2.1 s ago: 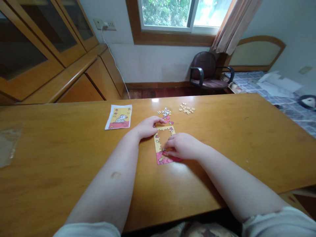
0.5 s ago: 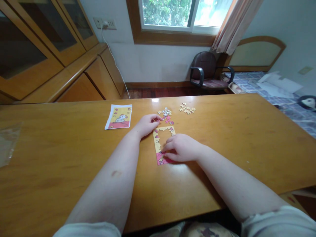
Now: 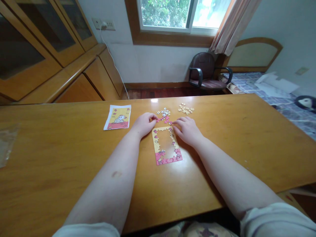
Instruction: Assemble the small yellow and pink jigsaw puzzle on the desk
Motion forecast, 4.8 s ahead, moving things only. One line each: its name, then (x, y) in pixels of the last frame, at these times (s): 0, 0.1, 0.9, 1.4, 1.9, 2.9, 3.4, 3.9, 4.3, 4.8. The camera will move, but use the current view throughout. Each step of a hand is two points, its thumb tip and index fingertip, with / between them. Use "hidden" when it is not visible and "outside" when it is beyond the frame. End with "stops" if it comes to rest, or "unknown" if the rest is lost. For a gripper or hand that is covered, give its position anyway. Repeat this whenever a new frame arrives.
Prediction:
partly assembled yellow and pink puzzle: (167, 145) (167, 145) (167, 145) (167, 145) (166, 145) (164, 139) stops
pink puzzle piece: hidden hidden hidden hidden hidden (186, 126) (189, 125) (189, 126) (187, 128) (185, 139)
left hand: (156, 121)/(157, 121) (156, 121)/(159, 120) (159, 123)/(163, 122) (160, 126)/(165, 122) (162, 129)/(163, 128) (158, 124)/(160, 124) (158, 121)/(159, 121) stops
right hand: (174, 126)/(172, 125) (173, 126)/(171, 122) (166, 131)/(165, 120) (168, 129)/(166, 121) (169, 129)/(169, 119) (187, 128)/(184, 127) (191, 126)/(189, 123) (191, 126)/(189, 126) (188, 128)/(187, 128) (187, 140)/(189, 141)

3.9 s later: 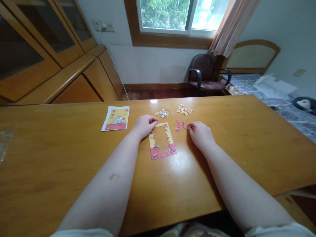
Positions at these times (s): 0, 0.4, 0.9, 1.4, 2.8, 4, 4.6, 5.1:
pink puzzle piece: (188, 127) (186, 130) (184, 141) (182, 140) (161, 150) (158, 151) stops
right hand: (190, 127)/(188, 127) (186, 129)/(185, 130) (185, 141)/(187, 142) (185, 142)/(183, 142) (162, 155)/(159, 151) (158, 153)/(156, 152) (160, 158)/(157, 157) (160, 158)/(158, 156)

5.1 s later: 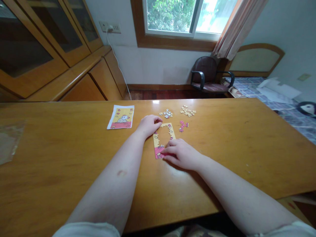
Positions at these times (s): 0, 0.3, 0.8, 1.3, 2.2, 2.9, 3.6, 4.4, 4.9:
pink puzzle piece: (182, 126) (182, 126) (182, 126) (182, 127) (182, 130) (180, 135) (175, 144) (168, 151) (167, 151)
pink and white puzzle piece: (181, 130) (181, 130) (181, 130) (181, 130) hidden hidden hidden (188, 137) (188, 137)
right hand: (163, 157)/(161, 155) (171, 146)/(169, 146) (183, 129)/(184, 122) (181, 133)/(178, 131) (183, 131)/(179, 130) (183, 135)/(178, 135) (176, 143)/(172, 143) (168, 153)/(165, 153) (167, 153)/(165, 153)

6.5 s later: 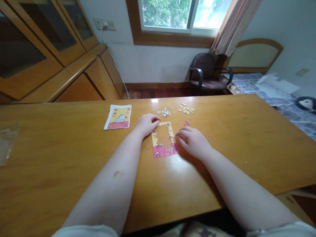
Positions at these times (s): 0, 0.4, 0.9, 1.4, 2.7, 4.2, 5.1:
pink puzzle piece: (187, 122) (187, 122) (189, 123) (191, 125) (187, 130) (166, 145) (164, 147)
right hand: (179, 136)/(175, 137) (195, 127)/(191, 127) (191, 126)/(190, 120) (191, 126)/(193, 126) (187, 131)/(187, 131) (167, 145)/(165, 146) (165, 151)/(162, 149)

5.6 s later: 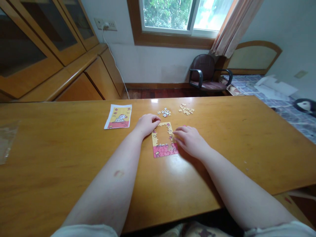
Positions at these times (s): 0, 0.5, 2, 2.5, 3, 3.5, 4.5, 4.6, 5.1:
pink puzzle piece: (185, 127) (186, 128) (170, 146) stops
pink and white puzzle piece: (187, 135) (187, 135) hidden hidden hidden hidden (186, 138) (185, 140) (182, 142)
right hand: (175, 139)/(172, 136) (187, 128)/(184, 129) (170, 149)/(168, 150) (170, 148)/(168, 149) (175, 150)/(171, 153) (180, 140)/(177, 142) (187, 142)/(186, 141) (187, 143)/(186, 142) (186, 144)/(182, 141)

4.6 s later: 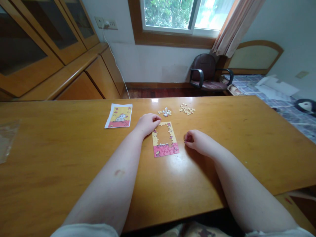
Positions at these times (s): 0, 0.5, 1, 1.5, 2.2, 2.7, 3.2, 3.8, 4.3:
pink and white puzzle piece: (186, 140) (182, 141) (176, 142) (174, 144) (172, 146) (170, 146) (170, 146) hidden hidden
right hand: (188, 143)/(186, 142) (186, 144)/(182, 141) (178, 145)/(176, 144) (177, 145)/(174, 147) (174, 147)/(171, 149) (172, 149)/(169, 148) (172, 149)/(170, 148) (172, 149)/(170, 148) (172, 153)/(172, 148)

